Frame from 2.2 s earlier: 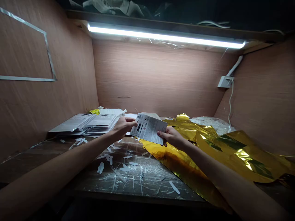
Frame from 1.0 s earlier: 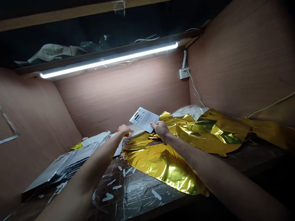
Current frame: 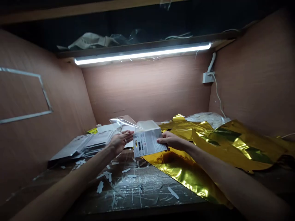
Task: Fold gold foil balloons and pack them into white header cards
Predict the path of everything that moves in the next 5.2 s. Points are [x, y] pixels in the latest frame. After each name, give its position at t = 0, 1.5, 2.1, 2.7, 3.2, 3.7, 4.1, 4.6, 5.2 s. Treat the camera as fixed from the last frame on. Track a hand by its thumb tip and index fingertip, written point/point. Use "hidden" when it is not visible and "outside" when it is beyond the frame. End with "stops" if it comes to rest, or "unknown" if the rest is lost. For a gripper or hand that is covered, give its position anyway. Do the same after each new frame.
white printed header card: [149, 142] [149, 134] [150, 131] [150, 130] [149, 130] [150, 135] [150, 133] [150, 132] [141, 130]
clear plastic sleeve: [124, 123] [125, 127] [124, 127] [121, 129] [122, 128] [124, 128] [129, 131] [135, 131] [136, 130]
left hand: [130, 132]/[129, 131] [132, 136]/[137, 132] [132, 136]/[139, 134] [134, 137]/[138, 135] [134, 136]/[139, 136] [138, 139]/[140, 135] [138, 140]/[137, 136] [136, 137]/[139, 138] [135, 135]/[137, 134]
right hand: [156, 140]/[162, 142] [156, 132]/[161, 136] [158, 129]/[161, 133] [158, 128]/[159, 130] [157, 128]/[158, 131] [154, 137]/[154, 136] [152, 138]/[155, 136] [151, 137]/[154, 136] [153, 132]/[155, 135]

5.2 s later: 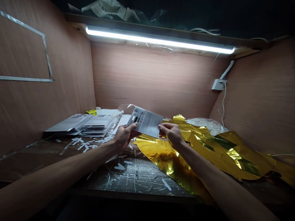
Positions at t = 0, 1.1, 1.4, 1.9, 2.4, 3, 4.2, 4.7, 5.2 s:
white printed header card: [146, 122] [141, 124] [139, 123] [143, 127] [144, 128] [142, 125] [142, 131] [141, 131] [137, 128]
clear plastic sleeve: [140, 120] [141, 124] [139, 123] [143, 127] [144, 128] [143, 125] [143, 133] [142, 132] [140, 130]
left hand: [139, 125]/[140, 125] [140, 124]/[140, 124] [144, 127]/[144, 127] [132, 119]/[133, 122] [132, 123]/[132, 123] [140, 125]/[140, 124] [147, 135]/[149, 135] [146, 132]/[147, 134] [139, 128]/[141, 129]
right hand: [158, 126]/[158, 129] [152, 129]/[154, 135] [151, 129]/[154, 135] [155, 130]/[158, 135] [155, 131]/[157, 136] [153, 130]/[156, 137] [155, 135]/[161, 134] [168, 119]/[169, 117] [162, 117]/[163, 115]

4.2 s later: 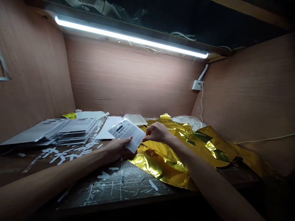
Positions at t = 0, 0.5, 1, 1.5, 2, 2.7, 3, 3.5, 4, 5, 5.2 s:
white printed header card: [128, 134] [127, 134] [123, 132] [121, 128] [122, 130] [123, 131] [124, 131] [121, 128] [124, 134] [125, 132] [126, 130]
clear plastic sleeve: [129, 136] [128, 135] [126, 133] [123, 129] [125, 131] [125, 132] [126, 132] [123, 130] [126, 136] [126, 135] [126, 132]
thin white straw: hidden hidden [149, 115] [141, 117] [137, 132] [139, 130] [141, 127] [141, 126] hidden hidden hidden
left hand: [134, 138]/[136, 137] [133, 135]/[133, 136] [125, 131]/[127, 132] [117, 128]/[121, 127] [119, 128]/[122, 127] [119, 130]/[122, 128] [123, 132]/[125, 132] [120, 130]/[122, 129] [124, 136]/[128, 135] [127, 139]/[130, 134] [130, 138]/[132, 136]
right hand: [142, 137]/[148, 135] [155, 119]/[156, 117] [149, 117]/[150, 115] [145, 117]/[144, 119] [143, 130]/[141, 132] [144, 129]/[143, 132] [145, 129]/[143, 131] [147, 130]/[143, 127] [142, 136]/[139, 133] [142, 136]/[139, 137] [134, 145]/[132, 146]

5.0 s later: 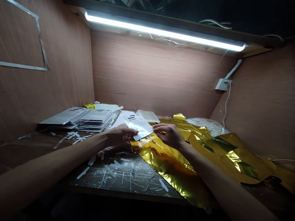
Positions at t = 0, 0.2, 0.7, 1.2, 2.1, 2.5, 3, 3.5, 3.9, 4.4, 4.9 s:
white printed header card: [138, 126] [139, 124] [139, 125] [136, 121] [143, 139] [138, 141] [132, 143] [112, 116] [102, 111] stops
clear plastic sleeve: [139, 128] [139, 125] [139, 126] [137, 122] [143, 139] [138, 141] [132, 143] [112, 116] [102, 111] stops
left hand: [139, 132]/[142, 129] [142, 132]/[145, 131] [141, 131]/[139, 133] [137, 128]/[139, 128] [143, 150]/[140, 150] [134, 151]/[137, 152] [130, 152]/[128, 154] [117, 125]/[125, 115] [95, 116]/[102, 112] [95, 122]/[101, 117] [95, 119]/[100, 115]
right hand: [155, 132]/[152, 132] [146, 140]/[144, 141] [142, 143]/[142, 145] [171, 114]/[173, 118] [150, 148]/[151, 151] [150, 149]/[151, 148] [147, 144]/[147, 141] [127, 114]/[130, 114] [114, 113]/[111, 118] [110, 117]/[108, 120] [108, 115]/[106, 117]

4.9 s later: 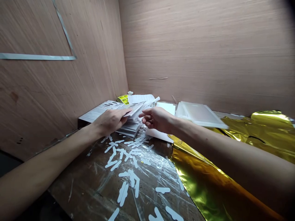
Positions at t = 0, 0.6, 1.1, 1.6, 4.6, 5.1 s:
white printed header card: [132, 110] [131, 112] [135, 117] [123, 121] stops
clear plastic sleeve: [132, 110] [131, 112] [135, 117] [123, 121] stops
gold foil balloon: [219, 178] [219, 178] [219, 178] [207, 168] [191, 155] [195, 157]
left hand: [127, 117]/[133, 110] [128, 120]/[131, 110] [143, 126]/[139, 106] [209, 218]/[190, 204] outside [176, 216]/[150, 213]
right hand: [143, 112]/[140, 115] [154, 123]/[156, 128] outside unknown

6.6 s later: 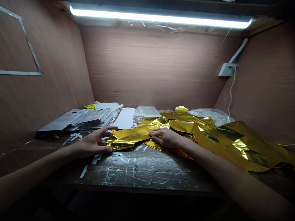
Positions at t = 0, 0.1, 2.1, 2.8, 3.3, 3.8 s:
gold foil balloon: [137, 135] [137, 135] [138, 133] [138, 132] [137, 134] [143, 119]
left hand: [112, 149]/[117, 129] [111, 150]/[117, 130] [117, 149]/[121, 152] unknown
right hand: [153, 139]/[147, 138] [153, 139]/[147, 138] [153, 140]/[146, 135] [153, 139]/[146, 136] [155, 137]/[149, 130] [162, 123]/[158, 142]

